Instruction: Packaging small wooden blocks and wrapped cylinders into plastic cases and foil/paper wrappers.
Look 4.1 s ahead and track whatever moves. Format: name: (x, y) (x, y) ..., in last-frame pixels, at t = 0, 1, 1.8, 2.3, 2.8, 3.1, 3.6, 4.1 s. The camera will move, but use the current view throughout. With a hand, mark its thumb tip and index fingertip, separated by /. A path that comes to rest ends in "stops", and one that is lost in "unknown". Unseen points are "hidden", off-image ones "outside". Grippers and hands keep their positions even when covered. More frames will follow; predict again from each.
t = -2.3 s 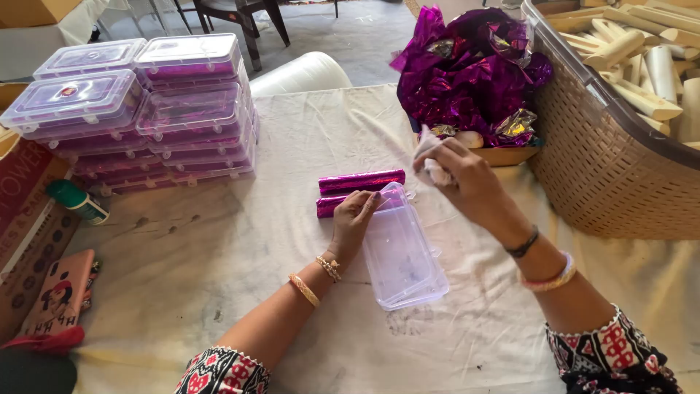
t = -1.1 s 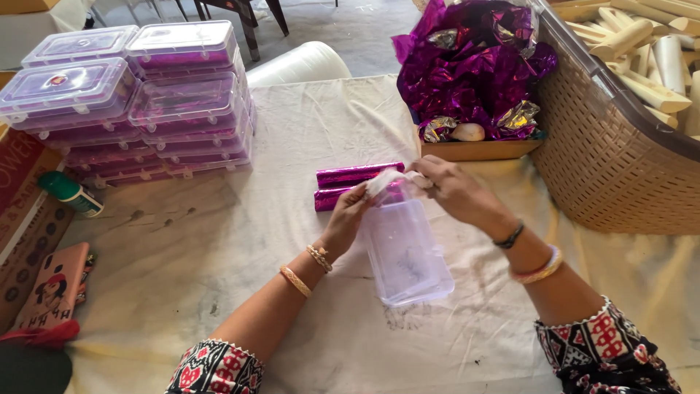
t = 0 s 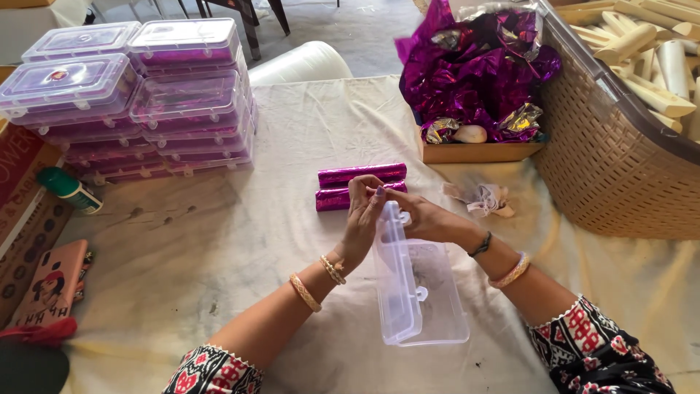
clear plastic case: (421, 282) (462, 185) (453, 183) (450, 184) (400, 205) (395, 207) (394, 203) (396, 200)
magenta foil-wrapped cylinder: (348, 198) (348, 198) (362, 198) (356, 187) (418, 219) (407, 214) (396, 213) (396, 212)
left hand: (381, 190)/(383, 188) (349, 187)/(343, 177) (344, 212)/(337, 192) (332, 204)/(325, 189) (391, 234)/(387, 218) (383, 232)/(374, 215) (372, 230)/(365, 213) (373, 224)/(370, 197)
right hand: (386, 235)/(374, 187) (493, 138)/(486, 148) (474, 146)/(490, 133) (463, 157)/(477, 141) (420, 175)/(429, 161) stops

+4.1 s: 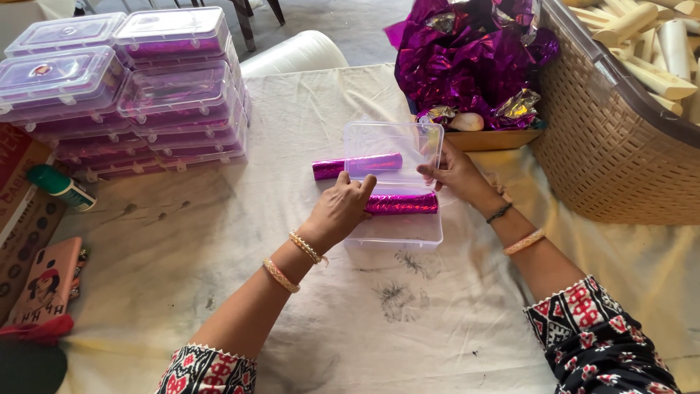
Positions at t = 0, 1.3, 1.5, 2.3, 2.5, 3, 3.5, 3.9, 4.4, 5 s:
magenta foil-wrapped cylinder: (358, 165) (358, 165) (358, 165) (355, 166) (336, 162) (334, 140) (360, 163) (401, 214) (401, 211) (399, 189)
left hand: (371, 216)/(367, 189) (350, 204)/(363, 184) (343, 200)/(343, 175) (342, 178)/(334, 164) (318, 174)/(316, 161) (309, 158)/(299, 146) (322, 181)/(310, 169) (371, 224)/(363, 208) (372, 217)/(367, 199) (371, 199)/(357, 191)
right hand: (419, 168)/(424, 155) (429, 210)/(421, 187) (428, 205)/(419, 187) (426, 197)/(417, 189) (426, 197)/(418, 189) (426, 207)/(415, 188) (423, 212)/(421, 187) (429, 186)/(425, 185) (425, 230)/(413, 199) (425, 220)/(403, 170)

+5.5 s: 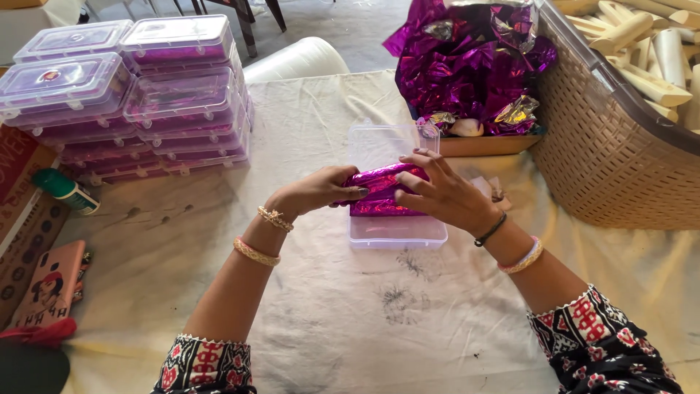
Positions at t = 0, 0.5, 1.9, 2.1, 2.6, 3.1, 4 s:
clear plastic case: (397, 190) (397, 190) (397, 190) (397, 190) (394, 189) (385, 182) (385, 180)
magenta foil-wrapped cylinder: (386, 182) (388, 189) (391, 226) (379, 220) stops
left hand: (367, 192)/(357, 195) (372, 197)/(362, 199) (370, 221)/(367, 221) (361, 213)/(357, 204) (356, 220)/(351, 209) (347, 208)/(346, 195) (343, 200)/(343, 191)
right hand: (411, 196)/(398, 191) (401, 199)/(402, 176) (414, 233)/(401, 211) (411, 217)/(414, 202) (436, 222)/(423, 184) (425, 209)/(417, 187) (419, 176)/(429, 152)

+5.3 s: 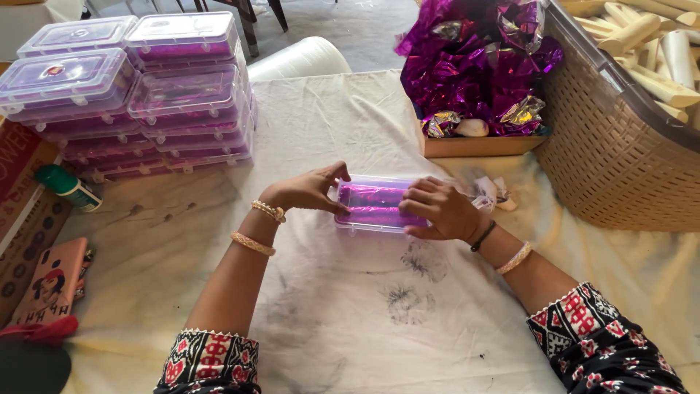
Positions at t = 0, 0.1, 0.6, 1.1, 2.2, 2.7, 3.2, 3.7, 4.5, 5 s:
clear plastic case: (383, 205) (383, 206) (382, 206) (386, 205) (235, 84) (182, 73) (181, 74) (183, 80) stops
left hand: (348, 213)/(348, 182) (350, 217)/(349, 183) (353, 235)/(359, 184) (364, 227)/(369, 176) (251, 102)/(246, 99) (191, 103)/(195, 84) (181, 105)/(195, 83) (360, 193)/(375, 175) (401, 227)/(403, 195) (401, 228)/(403, 196)
right hand: (400, 231)/(404, 209) (395, 230)/(402, 211) (406, 243)/(402, 212) (411, 192)/(418, 188) (426, 171)/(411, 187) (420, 173)/(408, 190) (415, 178)/(406, 193) (405, 191)/(403, 198) (449, 165)/(455, 156) outside

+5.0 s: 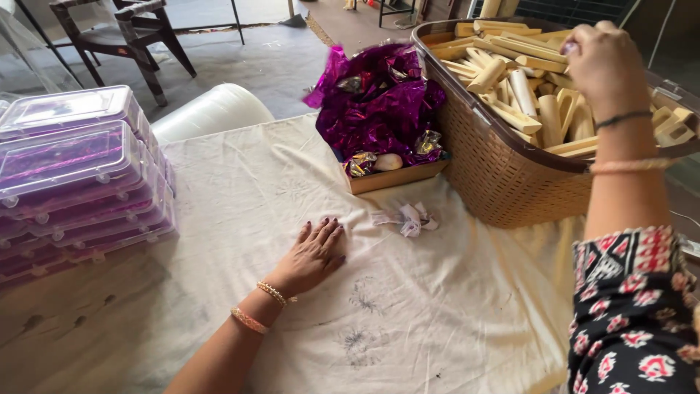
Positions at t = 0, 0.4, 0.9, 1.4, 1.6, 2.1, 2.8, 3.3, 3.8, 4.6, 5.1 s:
slotted wooden block: hidden hidden (538, 66) (347, 223) (338, 229) (329, 226) (322, 220) (323, 218) (324, 220) (322, 221) (319, 217)
slotted wooden block: hidden hidden hidden hidden hidden hidden (595, 39) (573, 48) (540, 117) stops
slotted wooden block: hidden hidden hidden hidden hidden hidden hidden hidden hidden (645, 41) (346, 226)
left hand: (341, 259)/(338, 226) (342, 260)/(337, 228) (340, 243)/(334, 211) (339, 246)/(334, 217) (331, 244)/(333, 223) (326, 243)/(320, 225) (317, 234)/(307, 222) (318, 232)/(309, 221) (317, 235)/(307, 223) (315, 234)/(306, 222) (302, 226)/(301, 210)
right hand: (567, 47)/(575, 52) (559, 109)/(556, 98) (592, 31)/(605, 27) (359, 209)/(363, 202) (377, 200)/(379, 183) (573, 83)/(586, 75) (587, 54)/(604, 54) (568, 57)/(586, 51) (589, 108)/(594, 102) (664, 32)/(649, 38) (340, 231)/(338, 220)

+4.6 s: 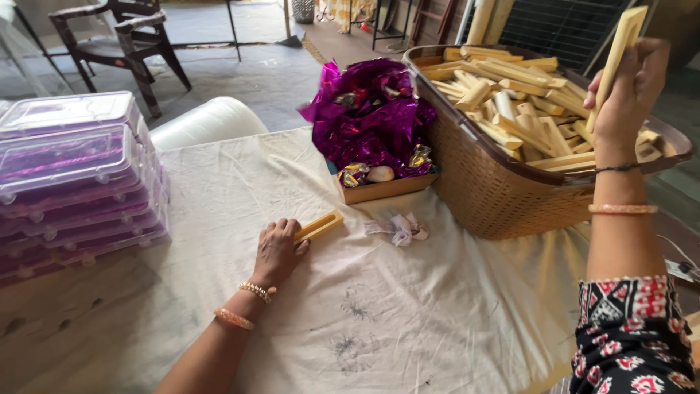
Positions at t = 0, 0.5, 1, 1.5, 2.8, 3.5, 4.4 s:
slotted wooden block: (615, 68) (339, 234) (328, 246) stops
slotted wooden block: hidden hidden hidden hidden hidden (582, 79) (353, 218)
slotted wooden block: hidden hidden hidden hidden (630, 76) (606, 89) (373, 207)
left hand: (306, 242)/(298, 230) (294, 234)/(293, 218) (304, 231)/(304, 226) (317, 252)/(314, 237) (314, 251)/(311, 241) (311, 252)/(309, 243) (294, 238)/(288, 219)
right hand: (630, 60)/(617, 65) (332, 238)/(330, 227) (343, 198)/(343, 193) (524, 90)/(525, 97) (635, 92)/(652, 58) (576, 114)/(597, 104) (370, 224)/(373, 200)

